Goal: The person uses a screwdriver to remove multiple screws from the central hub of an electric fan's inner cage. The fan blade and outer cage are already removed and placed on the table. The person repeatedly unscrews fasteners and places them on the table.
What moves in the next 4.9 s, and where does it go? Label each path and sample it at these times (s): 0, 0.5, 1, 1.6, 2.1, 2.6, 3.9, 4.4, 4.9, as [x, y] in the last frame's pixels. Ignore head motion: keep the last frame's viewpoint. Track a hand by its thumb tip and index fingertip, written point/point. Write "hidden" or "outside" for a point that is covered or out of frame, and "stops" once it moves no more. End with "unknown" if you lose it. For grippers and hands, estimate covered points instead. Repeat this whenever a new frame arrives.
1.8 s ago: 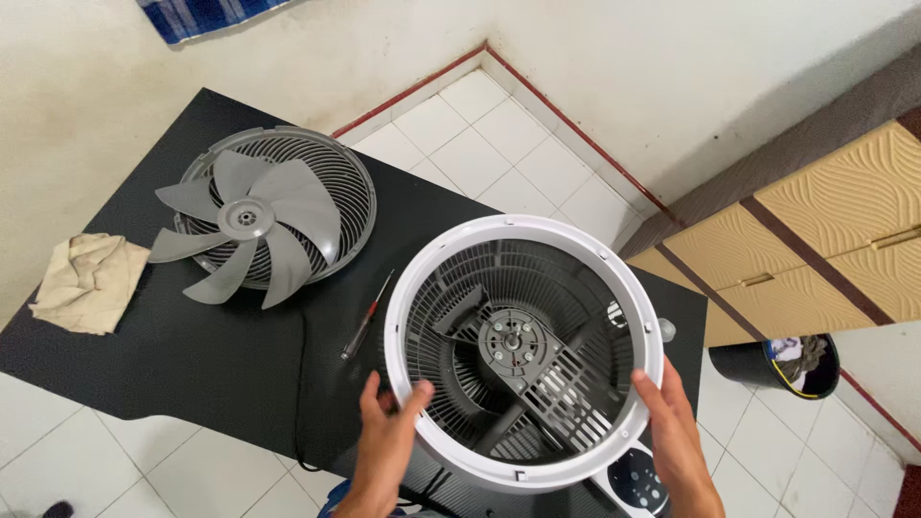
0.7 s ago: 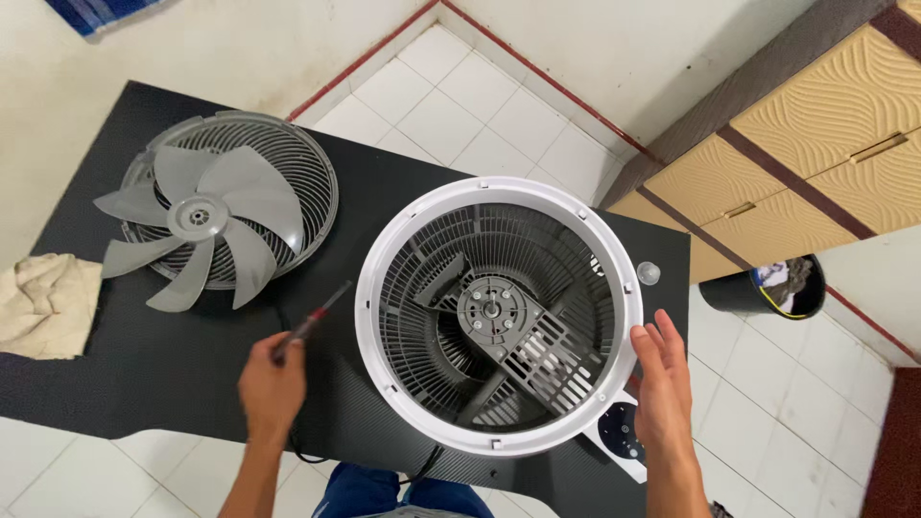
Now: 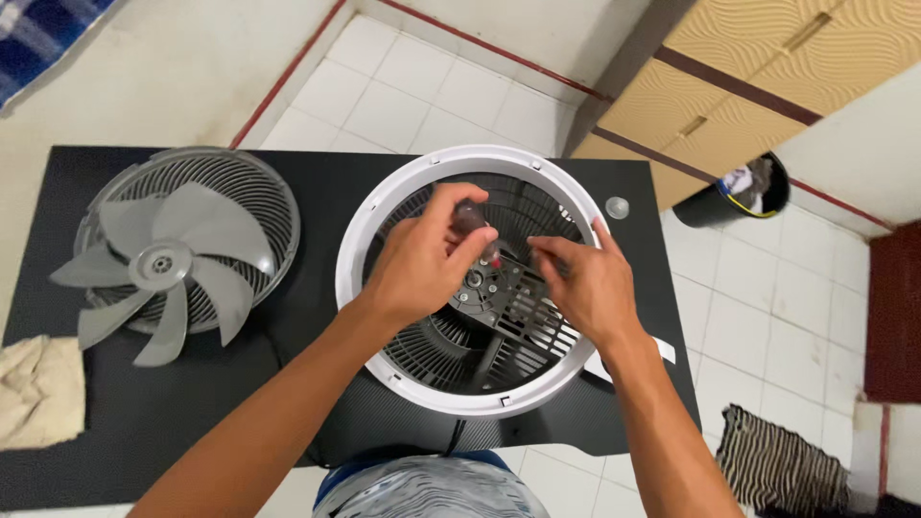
screwdriver with red collar: [481, 239] [504, 229] [503, 232] [410, 213] [435, 248] [418, 233] [152, 418] [159, 415] [114, 419]
small thin screw: hidden hidden hidden [480, 257] [519, 244] hidden hidden hidden hidden
left hand: [488, 236]/[478, 197] [517, 240]/[515, 203] [515, 242]/[514, 208] [390, 193]/[371, 155] [379, 237]/[387, 235] [358, 238]/[370, 243] [162, 454]/[158, 439] [177, 439]/[155, 420] [134, 443]/[110, 425]
right hand: [534, 257]/[527, 241] [512, 260]/[514, 233] [509, 261]/[514, 240] [480, 274]/[477, 252] [534, 263]/[521, 251] [443, 485]/[438, 471] [199, 412]/[206, 406] [202, 408]/[212, 397] [166, 404]/[182, 389]

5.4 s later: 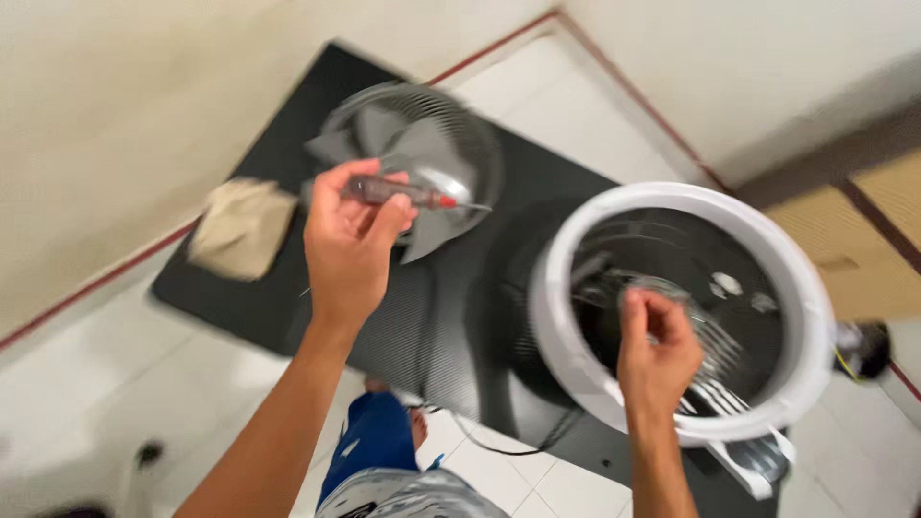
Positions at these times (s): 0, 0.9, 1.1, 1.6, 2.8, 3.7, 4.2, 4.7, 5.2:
screwdriver with red collar: [420, 197] [729, 344] [726, 339] [738, 334] [742, 326] [732, 312] [732, 313] [741, 319] [712, 316]
white fan body with inner cage: [682, 312] [670, 320] [672, 322] [672, 324] [681, 326] [689, 328] [694, 329] [701, 333] [703, 332]
left hand: [403, 200]/[379, 165] [721, 356]/[748, 331] [721, 350]/[745, 320] [732, 343]/[761, 315] [737, 332]/[770, 313] [730, 321]/[758, 295] [727, 321]/[755, 295] [739, 328]/[761, 309] [724, 332]/[706, 308]
right hand: [631, 295]/[632, 295] [762, 390]/[820, 375] [775, 387]/[827, 368] [760, 396]/[778, 360] [763, 404]/[771, 364] [760, 402]/[770, 362] [761, 403]/[772, 362] [764, 402]/[844, 370] [765, 404]/[835, 371]

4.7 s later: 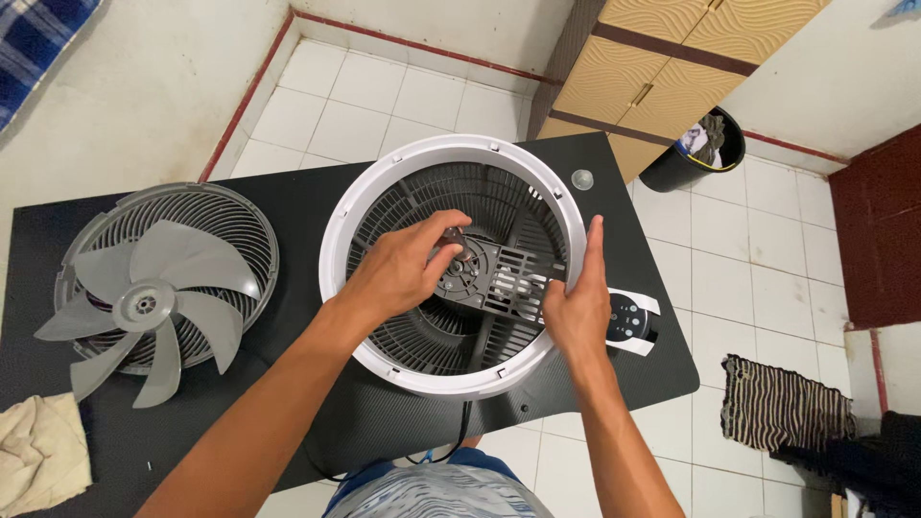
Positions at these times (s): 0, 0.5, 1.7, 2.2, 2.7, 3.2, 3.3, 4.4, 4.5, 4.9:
screwdriver with red collar: [453, 239] [447, 246] [472, 244] [470, 244] [472, 243] [468, 234] stops
left hand: [457, 248]/[464, 219] [463, 255]/[442, 241] [474, 240]/[479, 219] [471, 242]/[476, 219] [475, 250]/[481, 224] [478, 244]/[474, 215] [479, 243]/[473, 213] [469, 234]/[469, 211] [471, 236]/[464, 212] [471, 244]/[466, 208]
right hand: [560, 284]/[597, 216] [564, 284]/[595, 220] [462, 263]/[471, 233] [461, 264]/[470, 232] [466, 266]/[472, 231] [467, 255]/[474, 224] [468, 255]/[475, 226] [464, 255]/[469, 230] stops

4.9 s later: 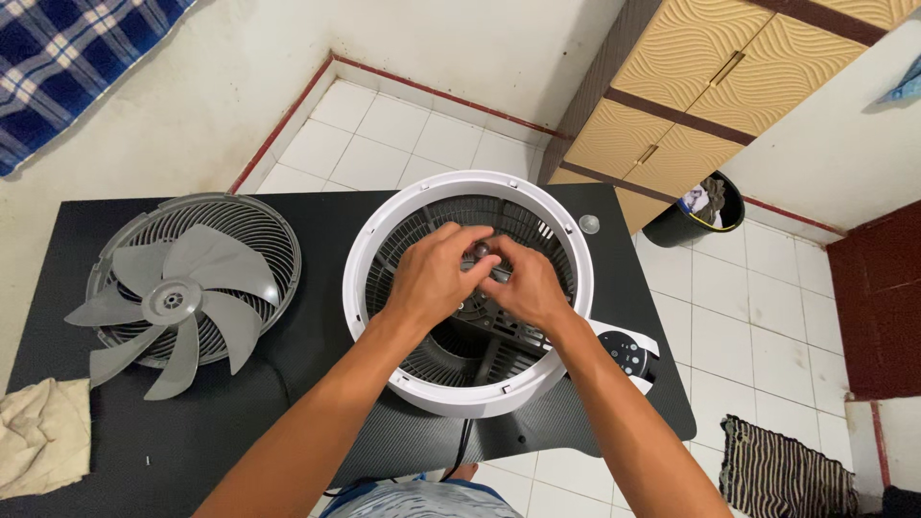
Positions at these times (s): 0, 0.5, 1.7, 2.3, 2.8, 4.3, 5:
screwdriver with red collar: [482, 253] [484, 254] [483, 255] [480, 258] [481, 255] [427, 214] [152, 332]
wide-headed silver screw: hidden hidden hidden hidden hidden [491, 239] [137, 305]
left hand: [490, 262]/[487, 230] [492, 268]/[487, 224] [488, 261]/[496, 238] [494, 263]/[494, 235] [489, 263]/[488, 236] [420, 175]/[426, 147] [173, 309]/[164, 303]
right hand: [479, 276]/[484, 251] [479, 278]/[487, 252] [481, 274]/[487, 249] [478, 280]/[480, 250] [482, 277]/[486, 257] [501, 237]/[494, 234] [211, 284]/[206, 294]

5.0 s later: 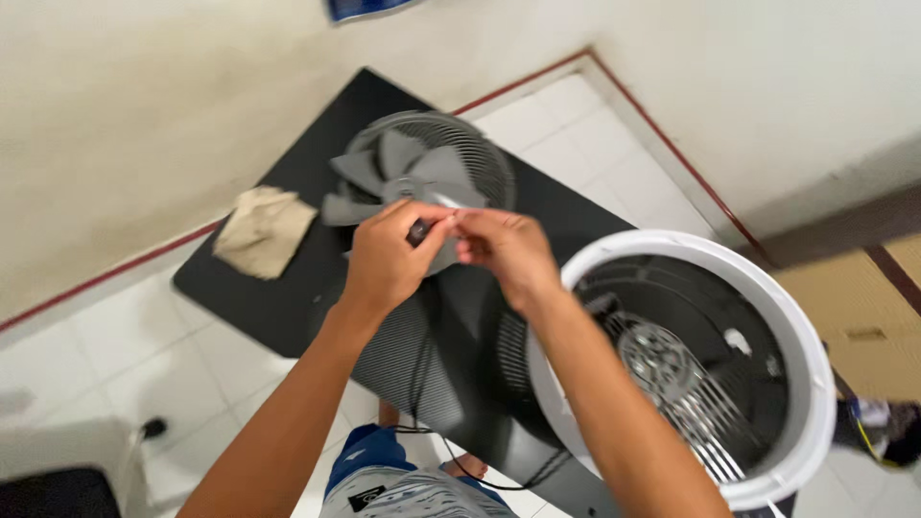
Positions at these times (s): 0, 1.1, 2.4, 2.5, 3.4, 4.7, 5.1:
screwdriver with red collar: [420, 232] [286, 257] [736, 308] [728, 305] [716, 313] [720, 316] [718, 326]
wide-headed silver screw: [455, 214] hidden hidden [336, 313] stops
left hand: [447, 224]/[442, 215] [297, 249]/[305, 237] [759, 319]/[792, 299] [749, 316]/[780, 295] [730, 318]/[758, 301] [735, 324]/[766, 311] [757, 328]/[777, 315]
right hand: [467, 218]/[452, 221] [329, 292]/[323, 273] [704, 333]/[707, 313] [699, 333]/[703, 312] [695, 338]/[699, 320] stops

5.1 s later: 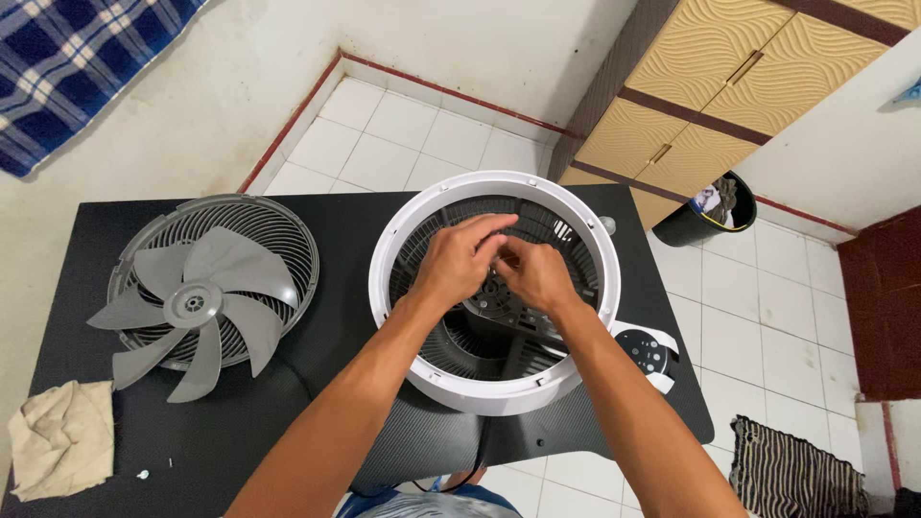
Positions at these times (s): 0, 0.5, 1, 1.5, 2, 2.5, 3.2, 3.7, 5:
right hand: [494, 262]/[498, 249] [489, 259]/[492, 241] [489, 259]/[495, 242] [491, 261]/[495, 244] [487, 258]/[494, 241] [491, 258]/[499, 245] [488, 257]/[497, 230] [488, 257]/[501, 231] [493, 255]/[498, 242]

